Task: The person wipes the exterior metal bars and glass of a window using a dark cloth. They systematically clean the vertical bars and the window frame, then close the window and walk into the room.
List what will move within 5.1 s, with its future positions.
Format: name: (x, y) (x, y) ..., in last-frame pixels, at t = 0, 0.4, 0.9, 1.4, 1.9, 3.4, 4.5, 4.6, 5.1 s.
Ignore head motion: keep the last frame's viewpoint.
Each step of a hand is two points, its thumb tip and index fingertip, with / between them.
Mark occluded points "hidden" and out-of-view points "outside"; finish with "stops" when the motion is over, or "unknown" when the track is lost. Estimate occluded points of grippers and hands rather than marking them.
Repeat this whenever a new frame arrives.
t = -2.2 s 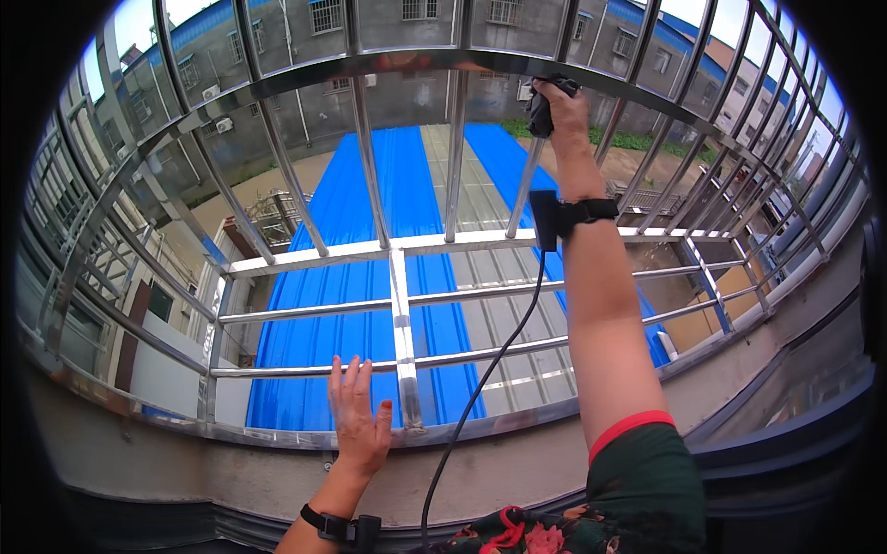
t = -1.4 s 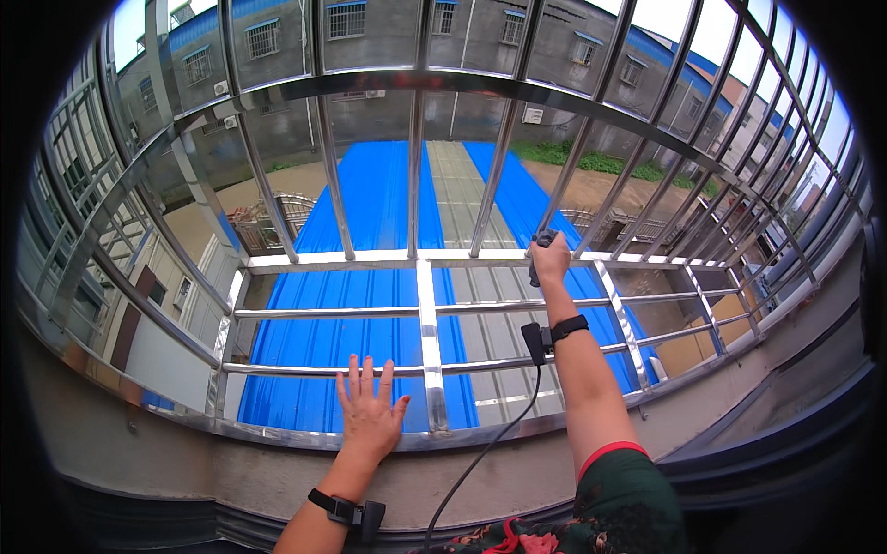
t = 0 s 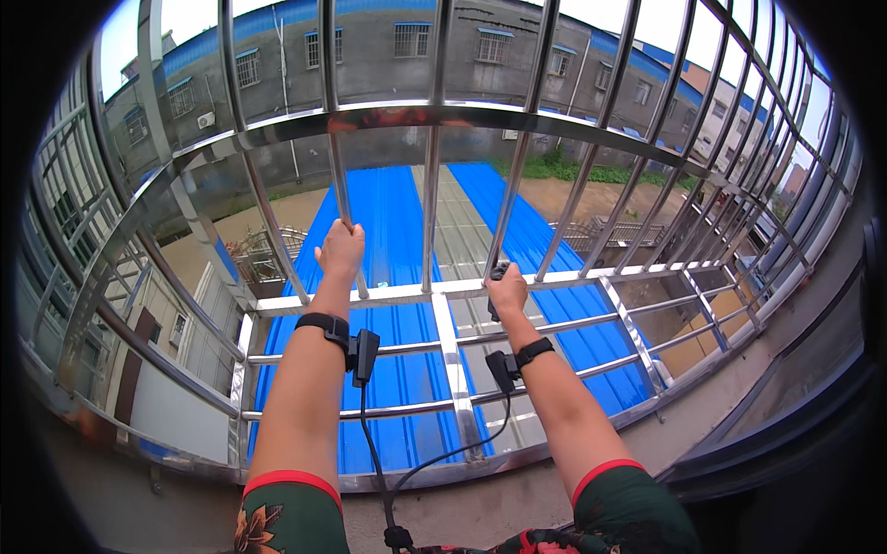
dark grey cloth: (496, 283) (446, 155) (436, 156) (437, 279) (374, 152) (275, 169) (322, 290) (338, 291) (417, 301)
left hand: (361, 225)/(355, 230) (367, 223)/(362, 227) (370, 228)/(357, 227) (360, 345)/(337, 315) (342, 435)/(319, 398) (322, 441)/(291, 410) (317, 438)/(288, 411) stops
right hand: (487, 278)/(502, 272) (428, 139)/(432, 127) (429, 130)/(442, 125) (433, 273)/(443, 264) (351, 134)/(353, 133) (255, 148)/(262, 143) (315, 282)/(323, 272) (324, 286)/(330, 275) (398, 277)/(400, 279)

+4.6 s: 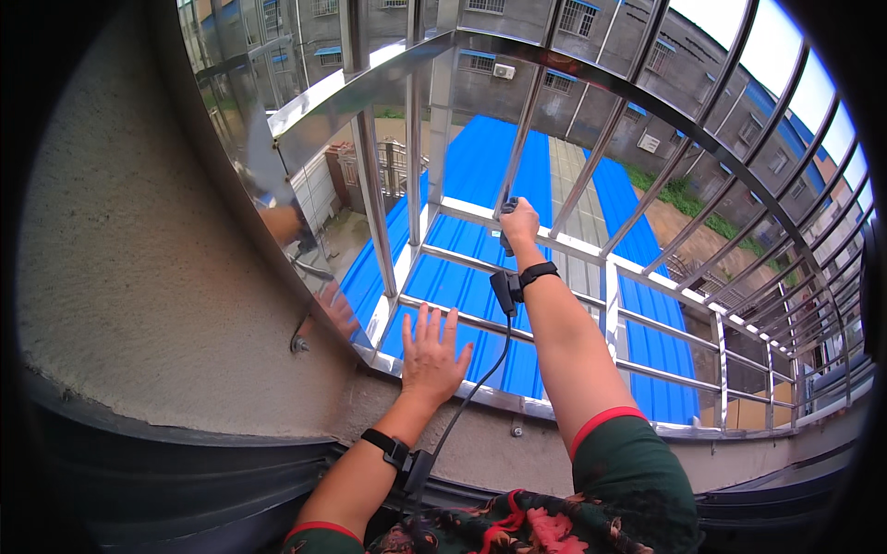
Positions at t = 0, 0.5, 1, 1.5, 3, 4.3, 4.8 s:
dark grey cloth: (507, 222) (595, 258) (706, 360) (681, 419) (576, 293) (509, 338) (706, 414)
left hand: (463, 347)/(449, 311) (459, 343)/(444, 310) (461, 335)/(444, 301) (487, 405)/(482, 368) (508, 366)/(497, 329) (492, 357)/(471, 306) (493, 333)/(483, 308)
right hand: (496, 212)/(504, 205) (589, 232)/(586, 234) (719, 334)/(713, 326) (699, 397)/(691, 389) (581, 296)/(582, 292) (503, 325)/(511, 315) (714, 397)/(725, 399)

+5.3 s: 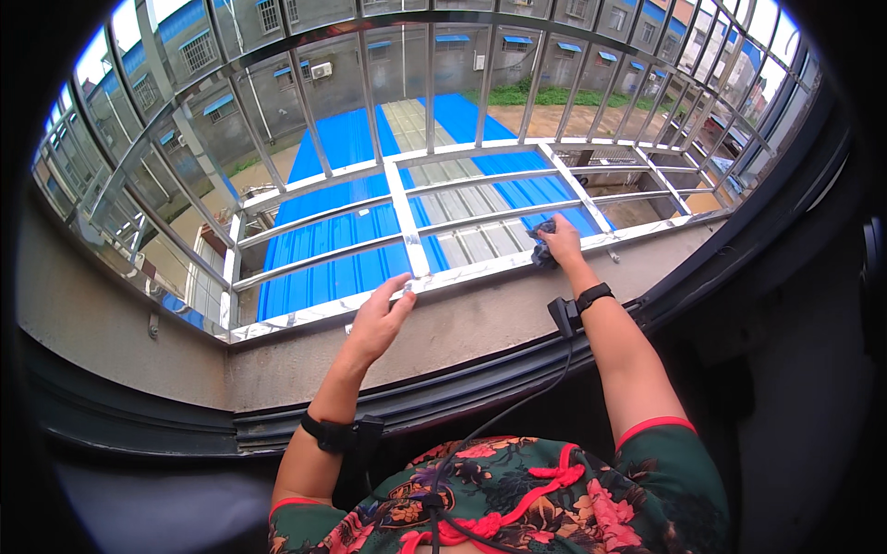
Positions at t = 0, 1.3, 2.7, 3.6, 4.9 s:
dark grey cloth: (542, 244) (283, 309) (527, 163) (527, 185) (417, 211)
left hand: (413, 295)/(411, 277) (287, 348)/(289, 333) (455, 260)/(438, 229) (457, 266)/(435, 238) (452, 263)/(427, 232)
right hand: (538, 233)/(550, 225) (276, 313)/(281, 299) (522, 160)/(533, 145) (530, 184)/(525, 181) (417, 202)/(416, 201)

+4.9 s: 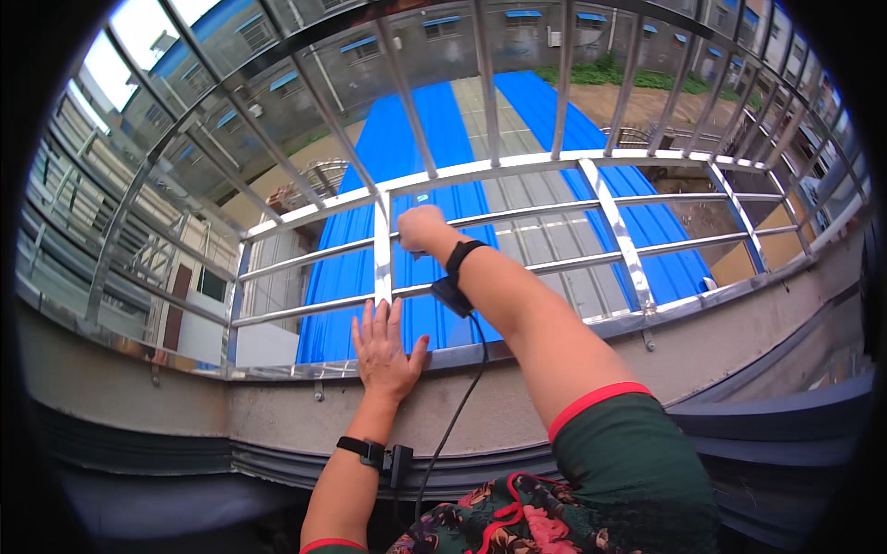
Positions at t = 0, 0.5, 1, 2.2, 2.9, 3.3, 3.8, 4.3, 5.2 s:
dark grey cloth: (413, 249) (506, 217) (600, 189) (552, 225) (514, 484) (619, 546) (693, 530) (696, 507) (679, 542)
left hand: (425, 338)/(396, 302) (424, 336)/(394, 301) (428, 338)/(398, 300) (437, 340)/(407, 302) (407, 329)/(415, 357) (573, 473)/(623, 442) (757, 464)/(789, 425) (756, 455)/(779, 419) (750, 467)/(776, 425)
right hand: (411, 240)/(412, 236) (581, 173)/(581, 171) (596, 175)/(604, 168) (539, 212)/(551, 210) (485, 471)/(494, 448) (624, 530)/(631, 522) (704, 513)/(708, 508) (697, 492)/(702, 484) (691, 526)/(699, 518)

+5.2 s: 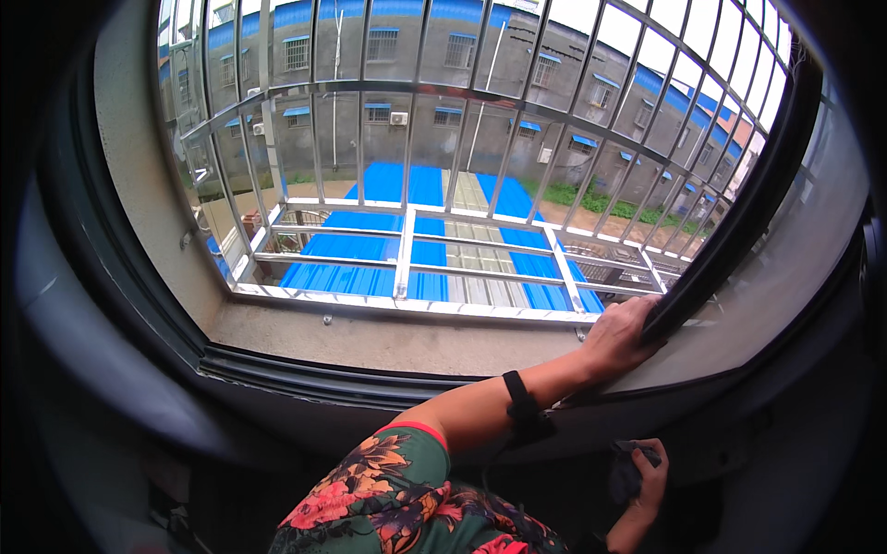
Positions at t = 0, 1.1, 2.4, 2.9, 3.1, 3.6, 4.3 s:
dark grey cloth: (628, 470) (563, 431) (741, 354) (741, 366) stops
dark-framed sliding window sash: (783, 249) (540, 178) (568, 176) (588, 194) (581, 188) (611, 194) (646, 195)
left hand: (658, 341)/(660, 298) (385, 322)/(341, 247) (164, 267)/(142, 264) (290, 271)/(222, 220) (374, 311)/(323, 240) (515, 361)/(524, 291) (668, 446)/(689, 433)
right hand: (635, 449)/(639, 445) (563, 426)/(565, 409) (755, 334)/(750, 318) (752, 346)/(747, 334) (748, 345)/(742, 336) (747, 344)/(741, 338) (748, 351)/(745, 347)

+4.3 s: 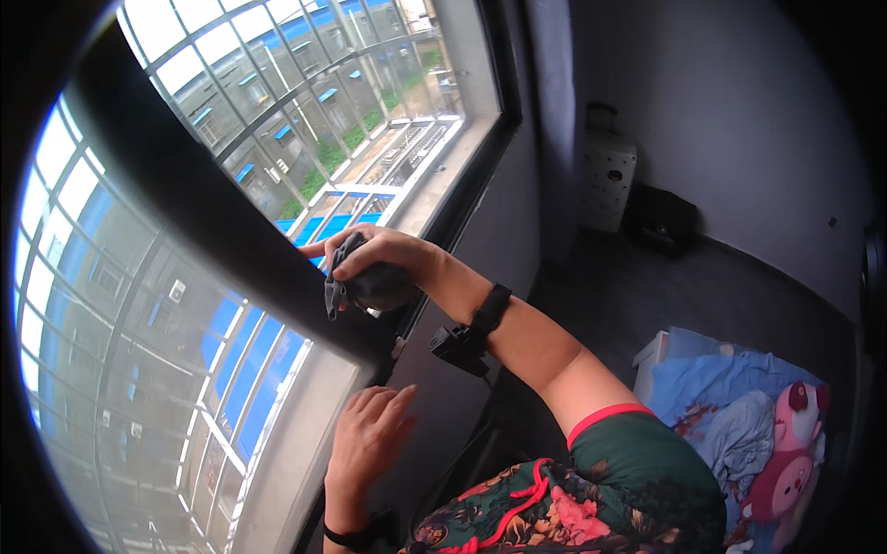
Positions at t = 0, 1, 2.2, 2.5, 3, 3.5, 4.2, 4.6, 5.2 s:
dark grey cloth: (367, 281) (709, 274) (784, 241) (807, 247) (831, 277) (860, 278) hidden hidden hidden
dark-framed sliding window sash: (166, 346) (217, 332) hidden hidden hidden hidden hidden hidden hidden
left hand: (414, 417)/(415, 389) (605, 287)/(609, 284) (698, 215)/(698, 219) (741, 206)/(733, 207) (802, 241)/(800, 244) (825, 248)/(828, 253) (866, 308)/(864, 310) unknown
right hand: (356, 269)/(352, 266) (721, 251)/(714, 249) (792, 237)/(790, 236) (815, 245)/(812, 245) (839, 280)/(836, 282) (865, 280)/(863, 278) unknown

